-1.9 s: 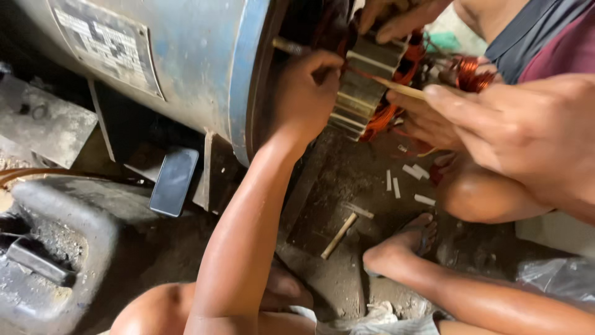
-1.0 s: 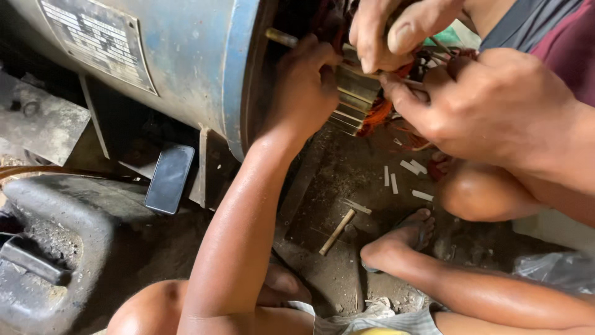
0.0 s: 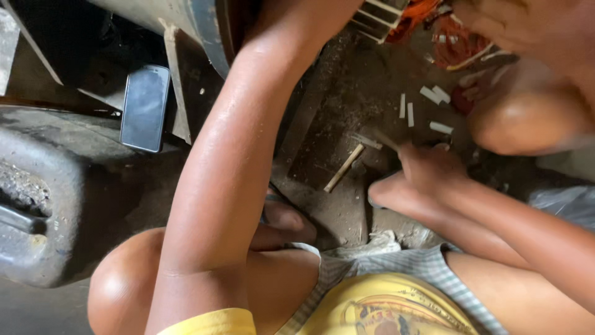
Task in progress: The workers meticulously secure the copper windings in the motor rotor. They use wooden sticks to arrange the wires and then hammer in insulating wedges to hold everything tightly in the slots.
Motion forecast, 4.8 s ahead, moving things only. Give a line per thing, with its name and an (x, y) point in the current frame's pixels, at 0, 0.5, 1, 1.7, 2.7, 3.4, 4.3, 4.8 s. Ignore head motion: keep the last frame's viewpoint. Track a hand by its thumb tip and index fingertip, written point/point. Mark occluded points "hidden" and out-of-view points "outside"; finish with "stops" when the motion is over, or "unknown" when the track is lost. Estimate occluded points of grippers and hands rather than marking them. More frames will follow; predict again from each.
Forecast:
thin pointed bamboo stick: (389, 142) (368, 150) stops
white insulation strip: (403, 105) (403, 105) (421, 79) outside outside outside outside outside
left hand: (337, 19)/(339, 18) outside outside outside outside outside outside outside
right hand: (390, 180)/(412, 164) (395, 114)/(401, 125) (369, 145)/(379, 150) outside outside outside outside outside

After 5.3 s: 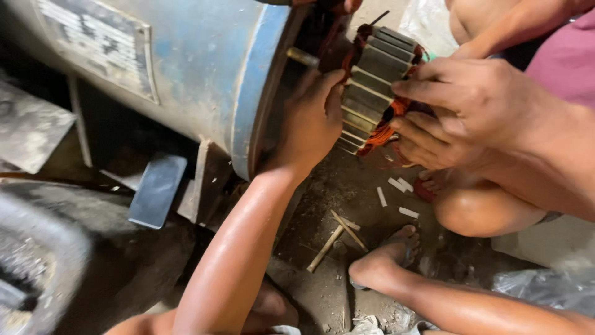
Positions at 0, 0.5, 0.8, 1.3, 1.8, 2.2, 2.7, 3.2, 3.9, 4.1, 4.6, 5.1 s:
left hand: (337, 89)/(347, 79) (337, 100)/(351, 78) (338, 86)/(350, 73) (331, 100)/(349, 80) (281, 137)/(293, 111) (307, 103)/(323, 77) (331, 100)/(353, 72) (335, 97)/(354, 69) (336, 106)/(355, 71) (337, 104)/(355, 72) (338, 104)/(356, 78) (346, 106)/(356, 83)
right hand: (401, 127)/(421, 118) (400, 134)/(401, 110) (401, 112)/(405, 101) (406, 117)/(403, 113) (332, 243)/(331, 251) (288, 222)/(282, 217) (424, 126)/(420, 132) (404, 100)/(406, 103) (403, 102)/(406, 108) (411, 105)/(409, 112) (406, 101)/(421, 111) (404, 101)/(421, 109)

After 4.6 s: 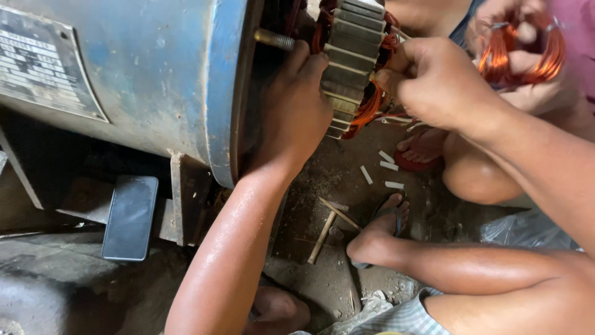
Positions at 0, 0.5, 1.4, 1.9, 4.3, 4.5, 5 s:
thick bamboo stick: (322, 237) (322, 237) (322, 237) (337, 218) (472, 57) (460, 69) (446, 69)
small hammer: (351, 279) (351, 279) (351, 279) (351, 279) outside outside (492, 213)
left hand: (312, 93)/(326, 63) (321, 94)/(328, 68) (298, 118)/(306, 123) (341, 232)/(330, 223) (423, 71)/(473, 46) (421, 74)/(461, 47) (410, 77)/(449, 47)
right hand: (381, 78)/(398, 87) (379, 79)/(398, 85) (407, 119)/(444, 148) (350, 226)/(358, 222) (574, 74)/(511, 129) (545, 184)/(534, 141) (367, 247)/(383, 238)

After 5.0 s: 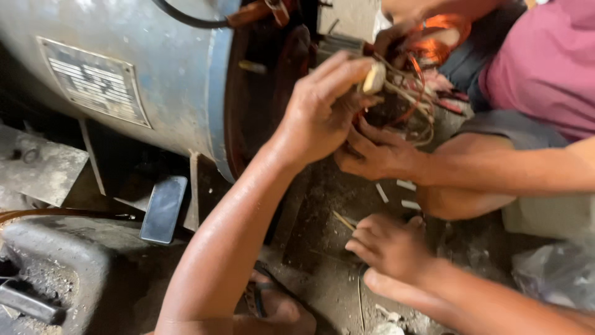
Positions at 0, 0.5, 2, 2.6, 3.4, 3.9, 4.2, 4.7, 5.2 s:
thick bamboo stick: (373, 79) (292, 52) (303, 87) stops
small hammer: (395, 185) (326, 209) hidden (416, 164) (385, 153) (379, 148) (381, 142) (385, 137) (396, 132)
left hand: (363, 88)/(373, 63) (316, 85)/(323, 79) (319, 92)/(312, 81) (322, 93)/(315, 80) (321, 92)/(313, 81) stops
right hand: (356, 246)/(372, 239) (376, 102)/(372, 101) (339, 227)/(342, 225) (424, 152)/(392, 181) (413, 129)/(367, 160) (399, 135)/(367, 153) (411, 133)/(366, 159) (408, 131)/(371, 140) (411, 124)/(363, 161)

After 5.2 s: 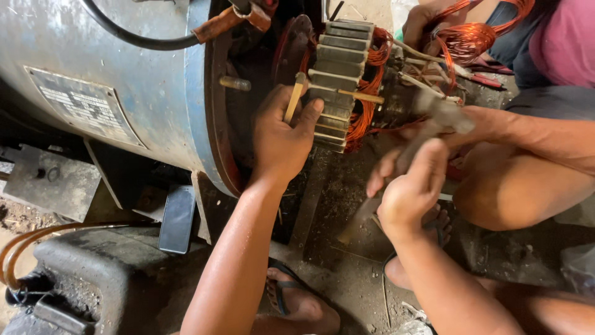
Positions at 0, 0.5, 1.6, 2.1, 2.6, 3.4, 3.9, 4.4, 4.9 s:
thick bamboo stick: (294, 99) (295, 93) (302, 90) (446, 142) (448, 127) (448, 119) (446, 116) (441, 115) (433, 116)
small hammer: (404, 160) (398, 157) (518, 220) (531, 223) (592, 241) (521, 219) (523, 218) (512, 207) (502, 204)
short bamboo wedge: (363, 96) (361, 90) (356, 97) (356, 97) (356, 97) (350, 94) (348, 94) (343, 92) (334, 94)
left hand: (319, 98)/(312, 95) (319, 100)/(311, 93) (301, 101)/(315, 74) (446, 126)/(455, 119) (436, 115)/(447, 93) (428, 113)/(432, 104) (426, 109)/(427, 102) (422, 107)/(431, 103) (414, 101)/(424, 100)
right hand: (427, 138)/(372, 179) (430, 140)/(397, 139) (523, 210)/(510, 205) (520, 194)/(515, 234) outside/(580, 191) (571, 190)/(540, 191) (580, 188)/(548, 175) (552, 182)/(502, 205) (531, 176)/(492, 208)

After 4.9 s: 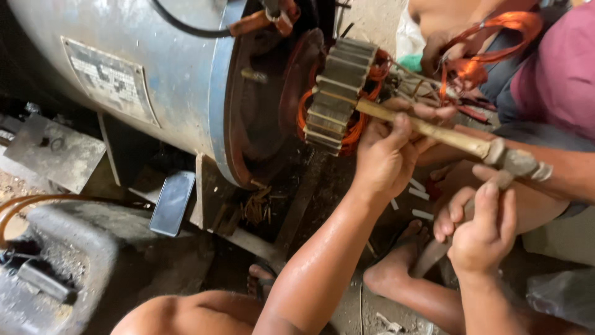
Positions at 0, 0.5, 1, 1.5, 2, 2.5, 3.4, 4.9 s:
thick bamboo stick: (423, 128) (424, 127) (418, 127) (425, 191) (356, 218) (324, 217) stops
small hammer: (472, 205) (469, 205) (464, 205) (453, 232) (384, 270) (345, 260) stops
slotted rotor with copper windings: (339, 95) (339, 95) (339, 95) (339, 95) (339, 95) (343, 94) (347, 92) (354, 89)
left hand: (407, 110)/(415, 110) (405, 111)/(407, 110) (400, 112)/(403, 109) (420, 190)/(427, 188) (341, 221)/(343, 221) (327, 114)/(308, 87) (304, 104)/(313, 85) (301, 101)/(279, 83)
right hand: (498, 183)/(465, 210) (491, 187)/(476, 176) (485, 190)/(472, 176) (475, 226)/(428, 227) (367, 249)/(362, 223) (352, 222)/(353, 212) (358, 127)/(361, 136) (353, 132)/(380, 114)

